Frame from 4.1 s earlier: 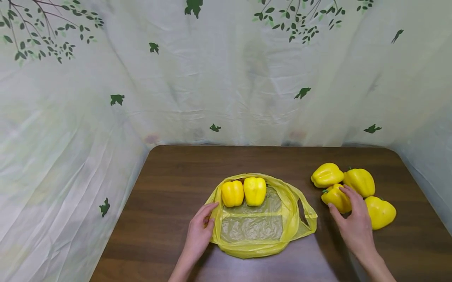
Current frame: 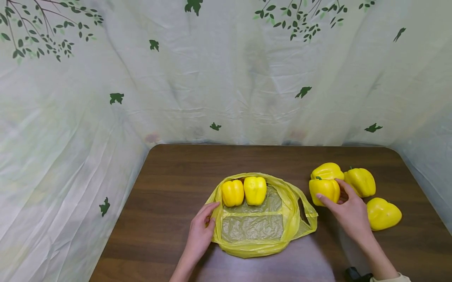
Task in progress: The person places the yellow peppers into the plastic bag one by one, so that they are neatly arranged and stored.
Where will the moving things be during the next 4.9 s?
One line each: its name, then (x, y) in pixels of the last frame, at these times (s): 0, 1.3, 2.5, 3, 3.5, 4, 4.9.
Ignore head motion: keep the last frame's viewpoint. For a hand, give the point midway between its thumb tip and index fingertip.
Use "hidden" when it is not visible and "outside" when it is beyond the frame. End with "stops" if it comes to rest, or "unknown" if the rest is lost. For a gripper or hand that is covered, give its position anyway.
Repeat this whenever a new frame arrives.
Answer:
small yellow bell pepper: (324, 191) (302, 191) (283, 195) (281, 195) stops
right hand: (322, 187) (301, 184) (280, 188) (275, 189) stops

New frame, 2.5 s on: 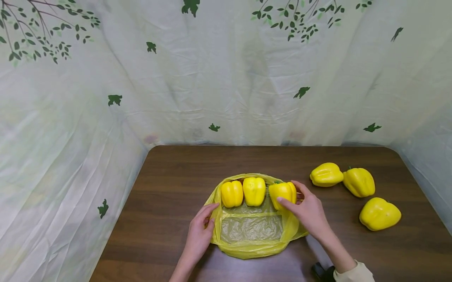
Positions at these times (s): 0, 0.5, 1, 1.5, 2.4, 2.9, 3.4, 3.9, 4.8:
right hand: (279, 189) (274, 189) (273, 188) (271, 189) (273, 191) (276, 193) (285, 196) (300, 198) (333, 205)

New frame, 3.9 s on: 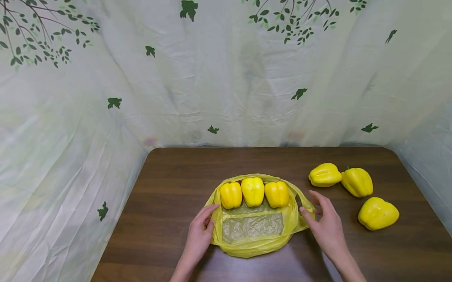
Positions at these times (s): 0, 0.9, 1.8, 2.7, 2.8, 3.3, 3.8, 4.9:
large yellow bell pepper: (378, 213) (378, 213) (375, 212) (377, 212) (377, 212) (376, 212) (374, 212) (368, 213)
right hand: (299, 198) (332, 204) (367, 205) (376, 207) (376, 206) (373, 207) (371, 204) (368, 208)

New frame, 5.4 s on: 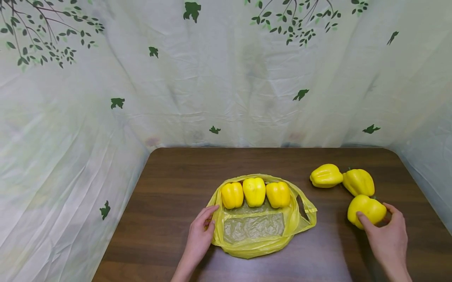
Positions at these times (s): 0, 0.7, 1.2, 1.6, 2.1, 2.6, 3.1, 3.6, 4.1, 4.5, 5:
large yellow bell pepper: (367, 211) (360, 207) (348, 207) (342, 206) (337, 205) (329, 207) (320, 211) (313, 212) (304, 213) (300, 214) (294, 215)
right hand: (368, 208) (362, 204) (349, 202) (342, 200) (338, 199) (328, 200) (317, 203) (310, 205) (302, 207) (297, 208) (291, 207)

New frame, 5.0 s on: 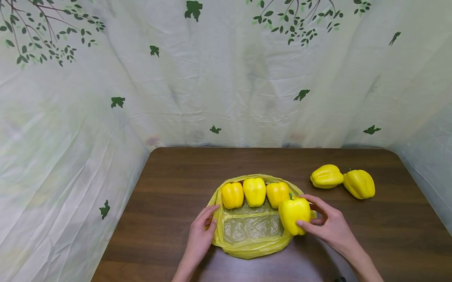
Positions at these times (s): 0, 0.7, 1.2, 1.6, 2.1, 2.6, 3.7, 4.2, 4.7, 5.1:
large yellow bell pepper: (295, 215) (288, 213) (283, 214) (279, 214) (275, 215) (271, 216) (262, 219) (256, 221) (253, 222) (250, 222)
right hand: (292, 207) (284, 205) (280, 204) (276, 205) (272, 205) (267, 207) (257, 210) (253, 211) (249, 212) (246, 213)

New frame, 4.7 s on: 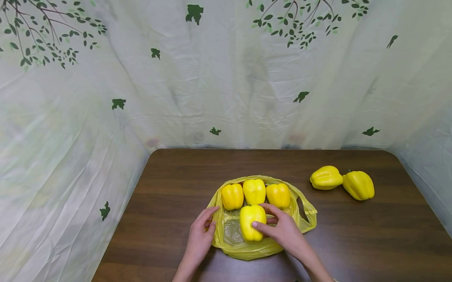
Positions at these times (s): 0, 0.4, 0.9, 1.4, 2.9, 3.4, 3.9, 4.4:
large yellow bell pepper: (253, 223) (250, 223) (247, 224) (244, 223) (238, 224) (236, 228) (233, 230) (232, 229)
right hand: (249, 213) (246, 214) (242, 215) (240, 214) (234, 215) (231, 219) (227, 221) (227, 220)

